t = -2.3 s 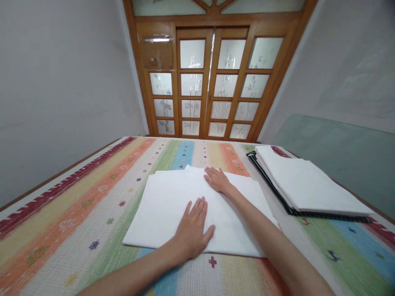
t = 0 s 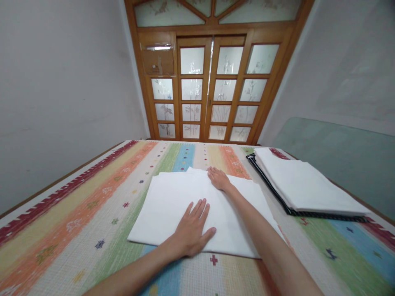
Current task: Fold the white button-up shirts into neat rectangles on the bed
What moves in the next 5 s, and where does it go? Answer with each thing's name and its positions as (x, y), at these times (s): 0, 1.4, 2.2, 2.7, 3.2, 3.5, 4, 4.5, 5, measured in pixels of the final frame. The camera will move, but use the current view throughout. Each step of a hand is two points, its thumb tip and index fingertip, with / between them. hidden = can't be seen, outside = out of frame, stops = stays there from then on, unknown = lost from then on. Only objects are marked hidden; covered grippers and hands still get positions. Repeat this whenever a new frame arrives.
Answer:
white button-up shirt: (205, 210) (206, 208) (203, 221) (200, 222) stops
left hand: (214, 230)/(211, 206) (182, 198)/(178, 180) (200, 206)/(198, 191) (176, 218)/(179, 199) (164, 197)/(163, 190) (165, 186)/(160, 181) (176, 191)/(172, 178) (179, 195)/(177, 185) (175, 196)/(173, 186)
right hand: (209, 174)/(207, 169) (233, 221)/(241, 202) (207, 254)/(200, 226) (225, 208)/(228, 193) (244, 197)/(240, 190) (245, 192)/(246, 191) (235, 198)/(232, 187) (230, 205)/(225, 188) (231, 200)/(228, 189)

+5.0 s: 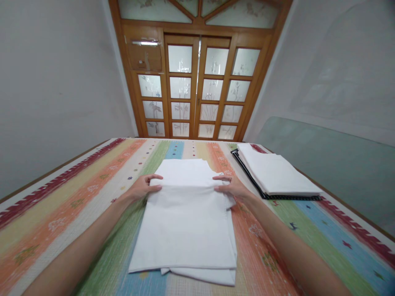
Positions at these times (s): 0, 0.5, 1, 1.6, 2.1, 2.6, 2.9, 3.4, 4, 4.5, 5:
white button-up shirt: (187, 213) (190, 209) (192, 210) (193, 211) (201, 202) (194, 215) (194, 216) (195, 215) (199, 205) stops
left hand: (163, 188)/(162, 180) (160, 183)/(158, 177) (158, 184)/(159, 178) (159, 181)/(156, 178) (144, 159)/(144, 162) (167, 182)/(163, 188) (166, 183)/(160, 183) (189, 244)/(193, 211) (200, 237)/(202, 206) (200, 234)/(202, 206) (191, 222)/(196, 219)
right hand: (215, 189)/(213, 180) (218, 181)/(219, 172) (222, 180)/(223, 174) (233, 177)/(232, 175) (255, 149)/(254, 143) (217, 178)/(220, 176) (218, 180)/(219, 178) (197, 208)/(195, 193) (205, 183)/(208, 172) (216, 188)/(222, 177) (212, 232)/(202, 211)

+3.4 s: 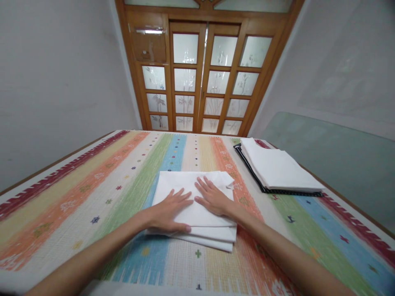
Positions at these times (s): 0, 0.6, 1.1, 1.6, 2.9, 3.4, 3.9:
white button-up shirt: (194, 204) (198, 195) (199, 193) (198, 192) (199, 195) stops
left hand: (187, 229)/(193, 200) (199, 223)/(202, 195) (198, 221)/(202, 196) (190, 209)/(195, 207) (183, 218)/(191, 213) (182, 220)/(189, 213) (174, 225)/(187, 211)
right hand: (196, 197)/(195, 184) (205, 175)/(209, 165) (217, 180)/(223, 170) (210, 219)/(201, 200) (221, 221)/(207, 209) (214, 232)/(206, 217) (229, 234)/(218, 215)

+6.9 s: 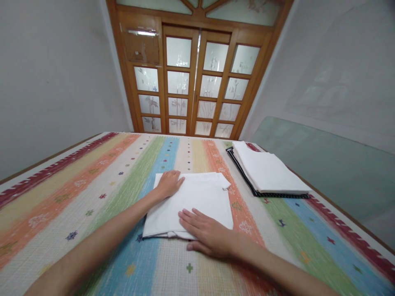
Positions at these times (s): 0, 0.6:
white button-up shirt: (190, 203) (195, 196)
left hand: (183, 178)/(181, 176) (170, 195)/(171, 185)
right hand: (190, 247)/(178, 221) (221, 191)/(213, 186)

